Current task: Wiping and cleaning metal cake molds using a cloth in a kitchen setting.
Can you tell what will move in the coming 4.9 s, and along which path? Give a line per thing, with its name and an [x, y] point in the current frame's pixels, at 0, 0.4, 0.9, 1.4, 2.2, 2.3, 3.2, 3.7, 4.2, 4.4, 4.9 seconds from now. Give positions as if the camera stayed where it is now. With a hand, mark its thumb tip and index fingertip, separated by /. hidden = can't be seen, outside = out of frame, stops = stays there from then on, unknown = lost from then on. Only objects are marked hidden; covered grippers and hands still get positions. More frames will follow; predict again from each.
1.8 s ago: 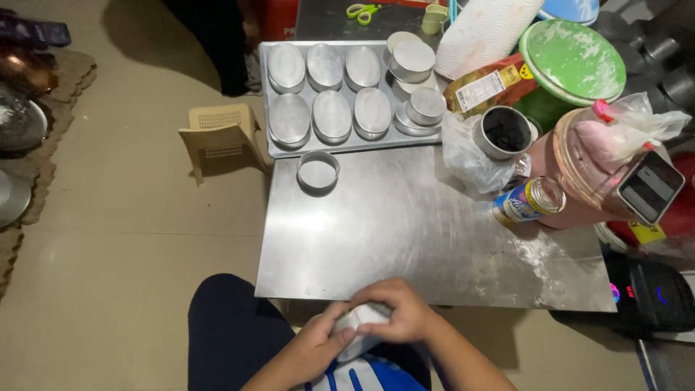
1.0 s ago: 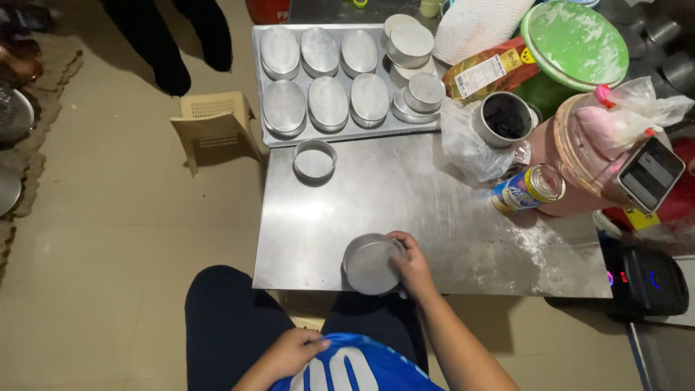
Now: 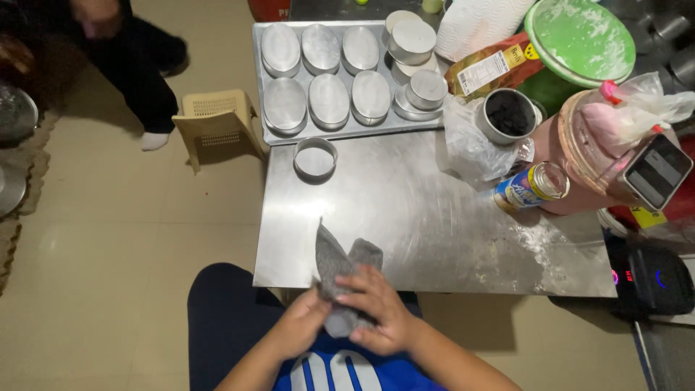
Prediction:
larger round metal cake mold: [338, 316] [361, 322] [318, 296] [358, 310] [338, 263] [369, 207] [417, 160] [398, 172] [398, 168] [403, 172] [406, 157]
gray cloth: [345, 269] [386, 280] [367, 293] [375, 273] [386, 244] stops
left hand: [322, 289]/[335, 269] [346, 339]/[359, 329] [305, 286]/[302, 270] [340, 331]/[337, 292] [311, 290]/[318, 252] [308, 273]/[291, 230] [298, 257]/[290, 235] [294, 255]/[289, 234] stops
right hand: [357, 333]/[347, 288] [393, 300]/[364, 272] [355, 310]/[349, 267] [381, 278]/[373, 281] [362, 293]/[360, 280] [382, 256]/[371, 247] [407, 186]/[407, 179] [401, 189]/[405, 184] [397, 195]/[399, 189] [399, 193]/[402, 187] [416, 173]/[415, 171]

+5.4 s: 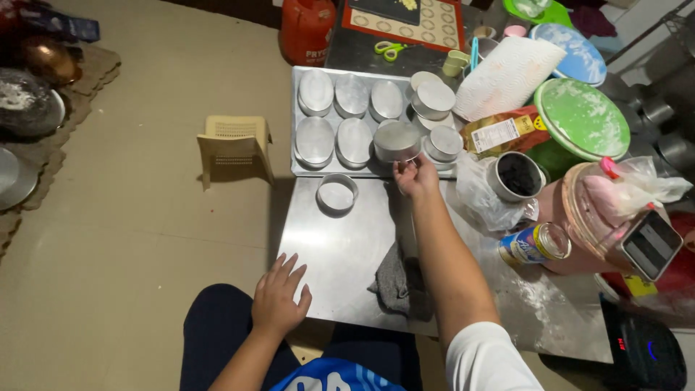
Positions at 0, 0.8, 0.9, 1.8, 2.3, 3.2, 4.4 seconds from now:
larger round metal cake mold: [396, 141] [394, 143] [379, 146] [355, 211] stops
smaller round metal cake mold: [337, 194] [337, 194] [337, 194] [345, 200] [382, 228] [398, 337] [302, 288]
left hand: [304, 287]/[303, 268] [303, 288]/[302, 271] [304, 288]/[304, 269] [304, 287]/[300, 265] [303, 287]/[300, 269] [316, 300]/[307, 293] [294, 295]/[300, 287]
right hand: [419, 152]/[413, 150] [419, 143]/[412, 146] [407, 146]/[397, 147] [356, 226]/[347, 215] [387, 250]/[386, 240] [391, 291]/[383, 300] [374, 307]/[374, 292]

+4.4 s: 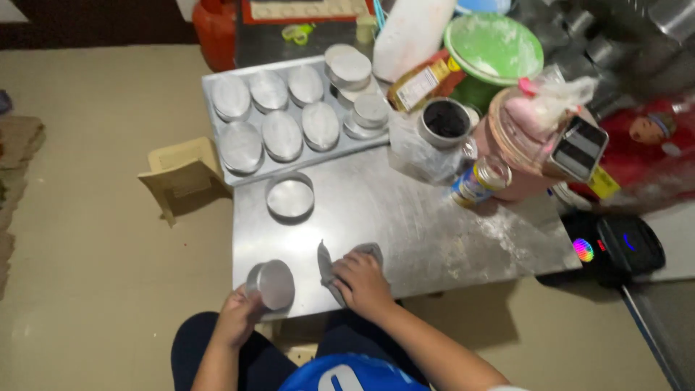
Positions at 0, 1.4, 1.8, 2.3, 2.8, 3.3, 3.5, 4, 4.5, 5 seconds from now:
smaller round metal cake mold: [270, 286] [298, 278] [305, 313] [304, 303] [292, 295] [270, 302] [278, 297] [278, 302] [288, 315] [294, 320]
gray cloth: [345, 269] [310, 257] [347, 325] [341, 329] [330, 284] [359, 259] [354, 260] [356, 270] [331, 269] [304, 285]
left hand: [262, 295]/[268, 285] [273, 279]/[294, 265] [278, 284]/[299, 283] [313, 330]/[281, 286] [313, 324]/[285, 277] [293, 315]/[256, 275] [300, 313]/[263, 273] [297, 315]/[263, 274] [272, 310]/[275, 278] [296, 315]/[294, 283]
right hand: [336, 284]/[333, 270] [316, 264]/[308, 249] [319, 296]/[314, 292] [320, 301]/[313, 296] [331, 282]/[323, 276] [378, 257]/[386, 233] [363, 271]/[368, 244] [363, 283]/[366, 257] [375, 252]/[372, 256] [305, 374]/[287, 339]

